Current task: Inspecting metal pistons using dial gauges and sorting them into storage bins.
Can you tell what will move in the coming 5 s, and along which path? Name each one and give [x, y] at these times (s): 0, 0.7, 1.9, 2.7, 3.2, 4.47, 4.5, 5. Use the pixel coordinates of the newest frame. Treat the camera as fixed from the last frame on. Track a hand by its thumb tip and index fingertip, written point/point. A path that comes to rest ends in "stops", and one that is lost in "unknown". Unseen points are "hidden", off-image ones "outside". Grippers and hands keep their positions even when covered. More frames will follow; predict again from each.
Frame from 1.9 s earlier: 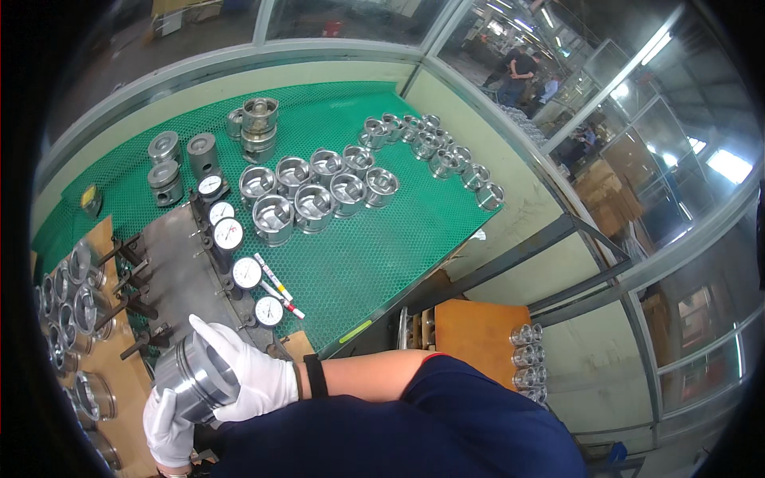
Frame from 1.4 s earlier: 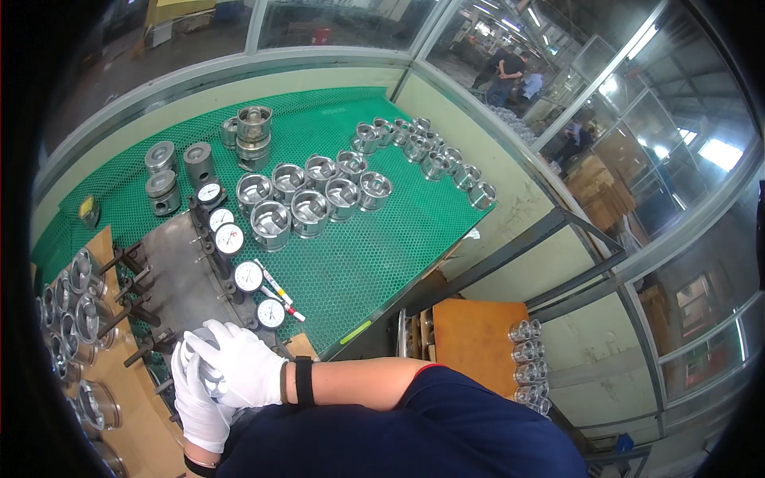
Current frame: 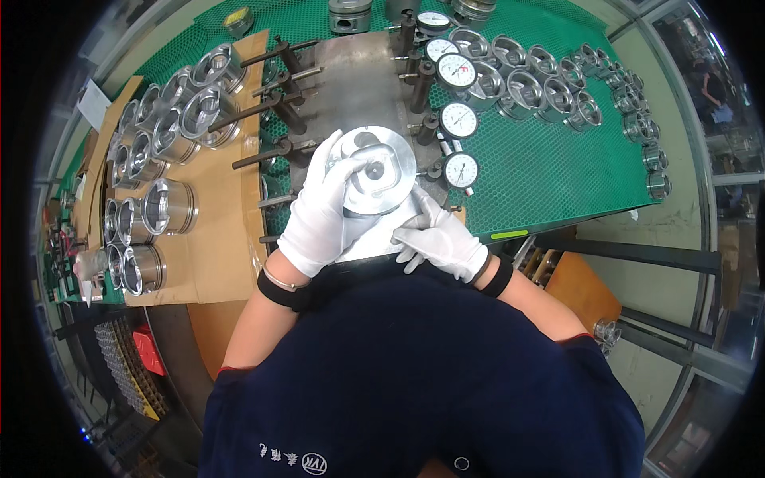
silver metal piston: [372, 171] [473, 215] [608, 153] [597, 149] stops
silver metal piston: [142, 269] [142, 269] [142, 269] [147, 271] [194, 329] [343, 248] [351, 239] [356, 201]
silver metal piston: [132, 221] [132, 221] [132, 221] [137, 223] [184, 269] [208, 195] stops
left hand: [373, 208]/[366, 158] [438, 259]/[431, 184] [314, 227]/[308, 210] [132, 242]/[136, 221] [179, 295]/[177, 271] [312, 248]/[294, 191] [306, 250]/[292, 198] [369, 231]/[360, 179]
right hand: [396, 237]/[411, 191] [470, 220]/[500, 153] [605, 174]/[598, 166] [582, 226]/[574, 217] [588, 196]/[581, 187] [395, 267]/[384, 155] [396, 256]/[391, 150] [404, 235]/[413, 162]

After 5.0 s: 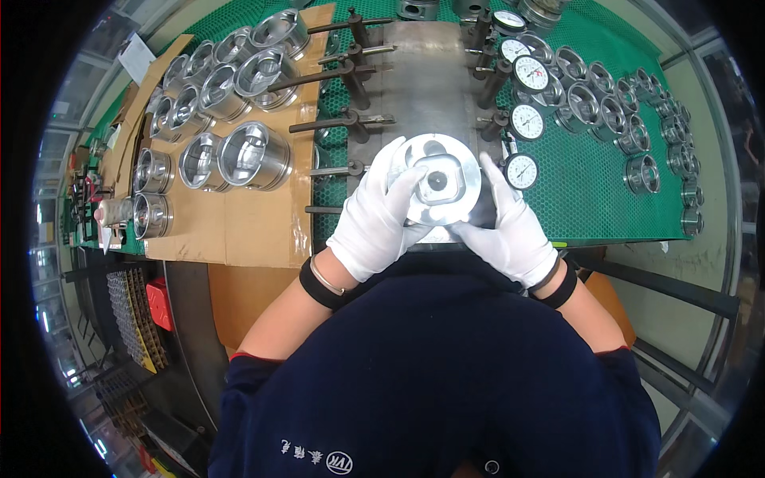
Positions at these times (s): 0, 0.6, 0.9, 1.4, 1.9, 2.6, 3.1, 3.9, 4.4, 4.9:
silver metal piston: [435, 180] [447, 157] [447, 154] [455, 160] [619, 208] [644, 214] stops
silver metal piston: [255, 157] [255, 157] [255, 157] [255, 157] [255, 157] [240, 193] [401, 199] [440, 172] [444, 157] [444, 156]
left hand: [424, 217]/[427, 162] [433, 199]/[435, 141] [436, 198]/[434, 140] [434, 194]/[433, 151] [291, 133]/[265, 100] [237, 182]/[224, 170] [353, 204]/[356, 178] [430, 213]/[431, 160] [430, 197]/[438, 141] [433, 199]/[435, 141]
right hand: [459, 226]/[480, 154] [454, 226]/[471, 184] [454, 224]/[472, 180] [455, 226]/[467, 186] [625, 218]/[610, 220] [638, 216]/[635, 218] [422, 258]/[437, 146] [455, 229]/[465, 197] [453, 221]/[469, 182] [450, 221]/[470, 179]

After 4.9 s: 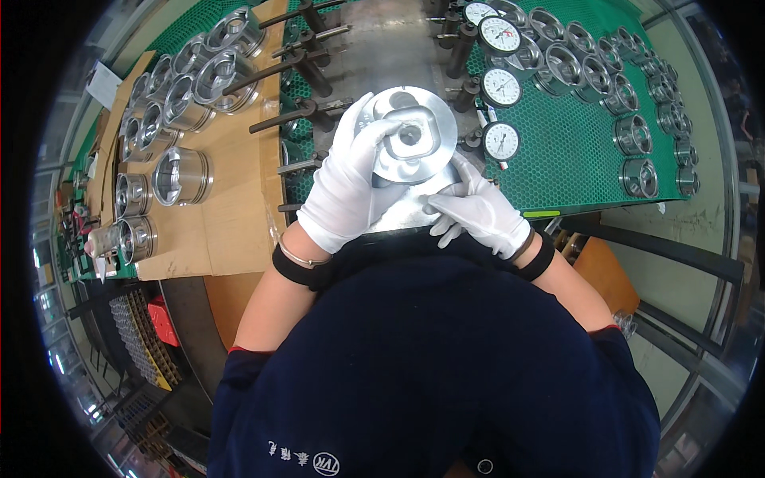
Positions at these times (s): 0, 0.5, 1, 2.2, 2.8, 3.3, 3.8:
silver metal piston: [409, 135] [440, 189] [615, 134] [611, 121] stops
silver metal piston: [182, 177] [182, 177] [183, 179] [388, 178] [405, 150] [408, 133] [408, 135]
left hand: [408, 181]/[400, 120] [410, 201]/[407, 144] [188, 170]/[167, 160] [368, 210]/[335, 143] [403, 196]/[392, 143] [413, 181]/[396, 126] [407, 179]/[397, 124]
right hand: [430, 202]/[448, 155] [472, 204]/[479, 133] [621, 154]/[616, 155] [419, 227]/[420, 112] [440, 212]/[442, 170] [436, 207]/[451, 160] [436, 208]/[447, 160]

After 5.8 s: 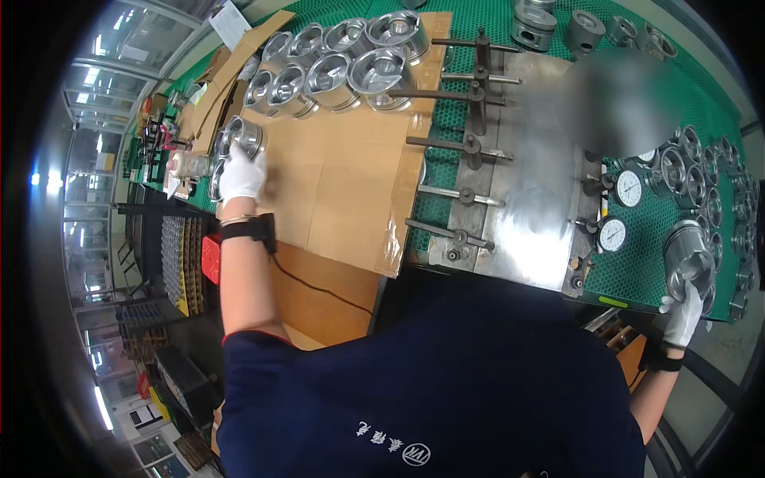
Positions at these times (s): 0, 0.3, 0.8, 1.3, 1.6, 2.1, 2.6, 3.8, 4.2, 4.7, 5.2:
silver metal piston: [688, 255] [665, 233] [669, 228] stops
silver metal piston: [225, 183] [237, 184] [285, 201] [413, 220] [526, 248] [539, 231] [548, 210] [552, 209] [550, 213] [550, 209] [547, 207]
silver metal piston: [243, 139] [239, 142] [294, 152] [325, 153] stops
left hand: [262, 154]/[233, 143] [244, 162]/[232, 156] [292, 173]/[282, 168] [362, 202]/[357, 154] [471, 246]/[483, 195] [514, 261]/[540, 210] [526, 244]/[549, 192] [537, 245]/[562, 199] [542, 251]/[556, 201] stops
right hand: [688, 281]/[678, 282] [669, 249]/[663, 246] [688, 263]/[689, 254] [591, 250]/[599, 183] [531, 303]/[578, 187] [544, 271]/[568, 204] [540, 274]/[560, 235] stops

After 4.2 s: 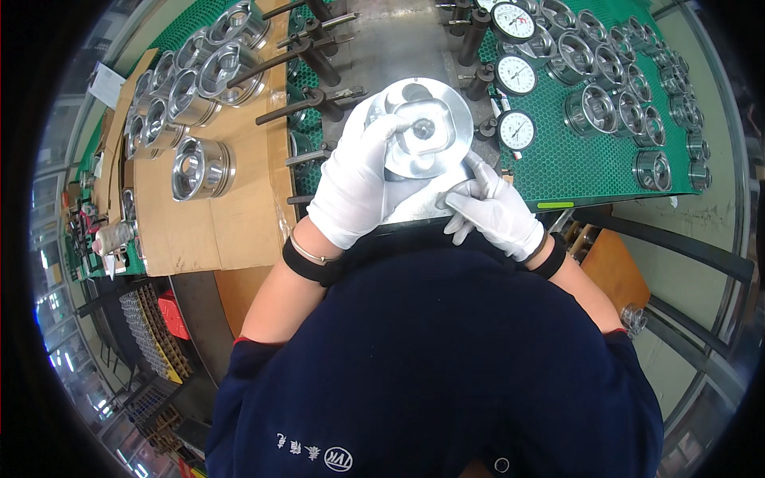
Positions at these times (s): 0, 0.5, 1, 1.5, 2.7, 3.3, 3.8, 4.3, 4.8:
silver metal piston: [421, 129] [421, 125] [418, 124] [460, 175] [683, 154] [683, 145] [691, 141] stops
silver metal piston: [202, 168] [202, 168] [202, 168] [202, 168] [202, 168] [202, 168] [202, 168] [197, 168] [221, 201]
left hand: [435, 175]/[421, 113] [435, 172]/[418, 111] [431, 173]/[417, 109] [424, 186]/[418, 127] [219, 180]/[192, 154] [229, 139]/[207, 135] [203, 147]/[186, 146] [200, 146]/[179, 147] [202, 173]/[210, 183]
right hand: [450, 200]/[463, 153] [449, 198]/[462, 149] [447, 199]/[459, 149] [493, 185]/[501, 124] [687, 148]/[681, 150] [680, 143]/[675, 139] [713, 145]/[705, 115] [647, 190]/[628, 149] [540, 208]/[520, 170]

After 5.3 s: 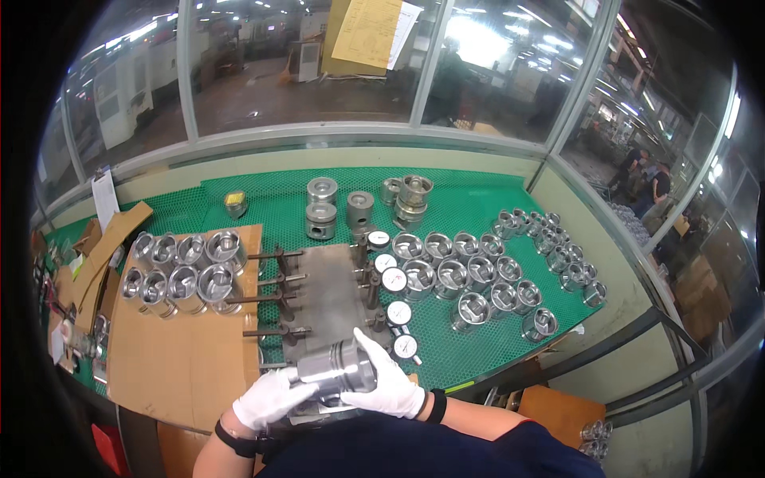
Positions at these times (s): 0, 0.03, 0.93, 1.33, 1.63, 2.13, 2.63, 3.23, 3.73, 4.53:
silver metal piston: [335, 369] [339, 370] [342, 368] [339, 367] [343, 366] [338, 368] [327, 365] [338, 363] [346, 351] [345, 349]
left hand: [314, 390]/[314, 380] [312, 396]/[308, 383] [348, 394]/[337, 361] [352, 389]/[345, 358] [346, 372]/[346, 344] [342, 367]/[342, 336] [327, 375]/[326, 345] [350, 389]/[341, 353] [354, 380]/[337, 348] [351, 378]/[336, 347]
right hand: [344, 396]/[356, 331] [346, 398]/[356, 332] [355, 391]/[359, 342] [369, 388]/[367, 370] [378, 388]/[372, 366] [400, 389]/[385, 371] [382, 401]/[373, 376] [358, 407]/[358, 377] [369, 397]/[377, 368] [368, 395]/[375, 364]

